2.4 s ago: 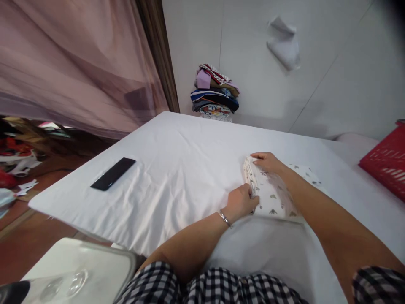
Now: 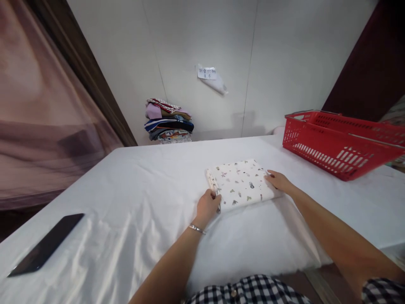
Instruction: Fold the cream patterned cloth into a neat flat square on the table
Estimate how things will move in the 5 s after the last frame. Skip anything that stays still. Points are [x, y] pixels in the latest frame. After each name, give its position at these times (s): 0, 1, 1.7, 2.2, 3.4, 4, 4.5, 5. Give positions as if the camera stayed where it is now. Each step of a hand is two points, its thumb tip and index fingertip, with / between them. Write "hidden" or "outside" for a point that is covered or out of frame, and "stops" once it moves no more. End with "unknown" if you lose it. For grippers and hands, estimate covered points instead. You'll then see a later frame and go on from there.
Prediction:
cream patterned cloth: [242, 182] [227, 193] [230, 193] [230, 195] [227, 189] stops
left hand: [218, 197]/[216, 198] [193, 187]/[192, 180] [204, 189]/[199, 180] [195, 185]/[192, 190] [199, 175]/[196, 176] [198, 172]/[196, 175] [199, 169]/[197, 173] [213, 172]/[209, 166]
right hand: [267, 176]/[267, 171] [261, 194]/[258, 190] [252, 179]/[252, 177] [242, 179]/[244, 174] [242, 172]/[242, 175] stops

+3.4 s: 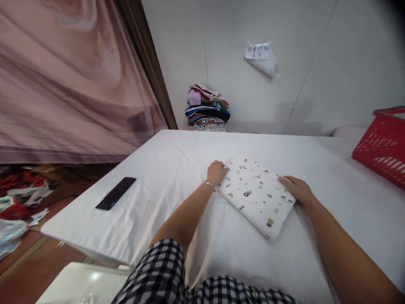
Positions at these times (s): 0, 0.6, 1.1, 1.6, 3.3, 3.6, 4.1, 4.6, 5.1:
left hand: [228, 168]/[225, 169] [228, 165]/[225, 168] [229, 163]/[227, 166] [244, 169]/[240, 161] [244, 155]/[247, 153] [256, 170]/[254, 163] [258, 171]/[253, 161] [250, 170]/[245, 162] [239, 174]/[234, 164]
right hand: [280, 177]/[279, 180] [280, 177]/[279, 180] [280, 177]/[279, 180] [281, 177]/[279, 181] [280, 177]/[277, 182] [280, 177]/[278, 182] [274, 177]/[274, 167] [258, 189]/[258, 178] [257, 189]/[257, 178]

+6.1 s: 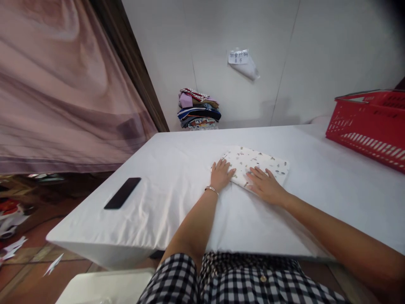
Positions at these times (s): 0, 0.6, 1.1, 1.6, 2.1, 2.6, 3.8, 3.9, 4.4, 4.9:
left hand: [234, 170]/[232, 164] [223, 167]/[222, 162] [217, 165]/[215, 166] [218, 166]/[217, 168] [221, 168]/[220, 173] [221, 168]/[220, 173] [222, 166]/[224, 167] [223, 166]/[223, 166] [223, 166]/[222, 168] [221, 164]/[221, 170]
right hand: [248, 187]/[245, 176] [257, 198]/[252, 185] [283, 190]/[285, 182] [274, 191]/[282, 177] [287, 188]/[294, 177] [258, 173]/[256, 165] [234, 152]/[229, 150] [235, 151]/[229, 151] [233, 148]/[232, 151] [232, 150]/[229, 147]

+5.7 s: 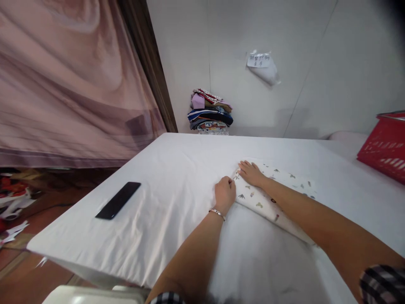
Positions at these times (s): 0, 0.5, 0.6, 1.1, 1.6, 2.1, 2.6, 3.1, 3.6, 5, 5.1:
left hand: [232, 182]/[233, 184] [232, 181]/[233, 183] [231, 181]/[232, 183] [232, 181]/[233, 184] [232, 182]/[233, 184] [232, 181]/[234, 185] [236, 183]/[236, 184] [235, 184]/[234, 185] [234, 181]/[233, 188] [250, 190]/[250, 184] [253, 194]/[251, 185]
right hand: [239, 171]/[237, 165] [241, 176]/[240, 166] [250, 177]/[248, 166] [271, 178]/[270, 170] [285, 180]/[285, 174] [264, 176]/[260, 172] [249, 170]/[243, 167] [244, 166]/[243, 168] [245, 166]/[246, 163] [304, 189]/[300, 183] [322, 196]/[317, 190]

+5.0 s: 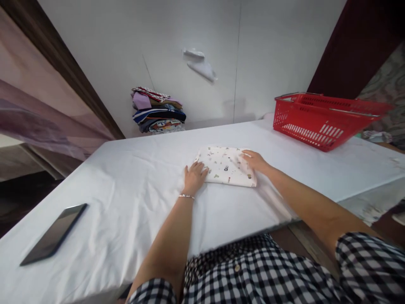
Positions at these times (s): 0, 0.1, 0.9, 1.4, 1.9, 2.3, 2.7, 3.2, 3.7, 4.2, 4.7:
cream patterned cloth: [226, 165] [226, 165] [226, 165] [235, 164] [236, 163] [235, 163] [236, 163] [235, 162] stops
left hand: [207, 170]/[207, 166] [209, 172]/[207, 166] [209, 175]/[207, 168] [216, 175]/[216, 177] [209, 171]/[209, 172] [208, 169]/[208, 171] [209, 172]/[208, 173] [206, 173]/[207, 174] [207, 172]/[208, 169] stops
right hand: [242, 156]/[240, 153] [252, 157]/[251, 155] [246, 172]/[249, 164] [263, 165]/[265, 158] [222, 164]/[217, 163] [213, 167]/[208, 165] [213, 168]/[207, 165] [209, 167]/[205, 163] [212, 152]/[207, 152] [207, 154]/[204, 152] [207, 154]/[205, 153]

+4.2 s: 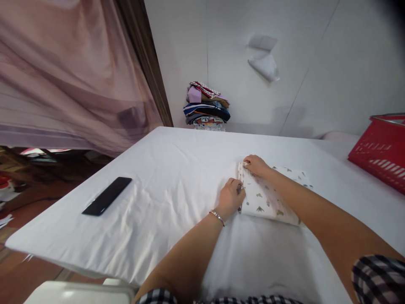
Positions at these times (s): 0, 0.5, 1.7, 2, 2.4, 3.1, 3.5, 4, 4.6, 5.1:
cream patterned cloth: [277, 190] [278, 190] [277, 190] [275, 190] [275, 190] [274, 189] [276, 188] [279, 189] [284, 192] [286, 192]
left hand: [242, 190]/[244, 187] [242, 190]/[244, 187] [243, 189]/[243, 183] [243, 188]/[249, 186] [243, 188]/[249, 186] [243, 187]/[248, 186] [243, 187]/[248, 186] [243, 188]/[249, 186] [248, 189]/[249, 184] [267, 201]/[272, 203]
right hand: [246, 166]/[243, 163] [246, 166]/[243, 164] [243, 162]/[240, 161] [244, 161]/[242, 161] [247, 173]/[244, 170] [253, 176]/[251, 167] [260, 172]/[257, 164] [307, 188]/[313, 182] [313, 197]/[309, 199] [322, 199]/[313, 197]

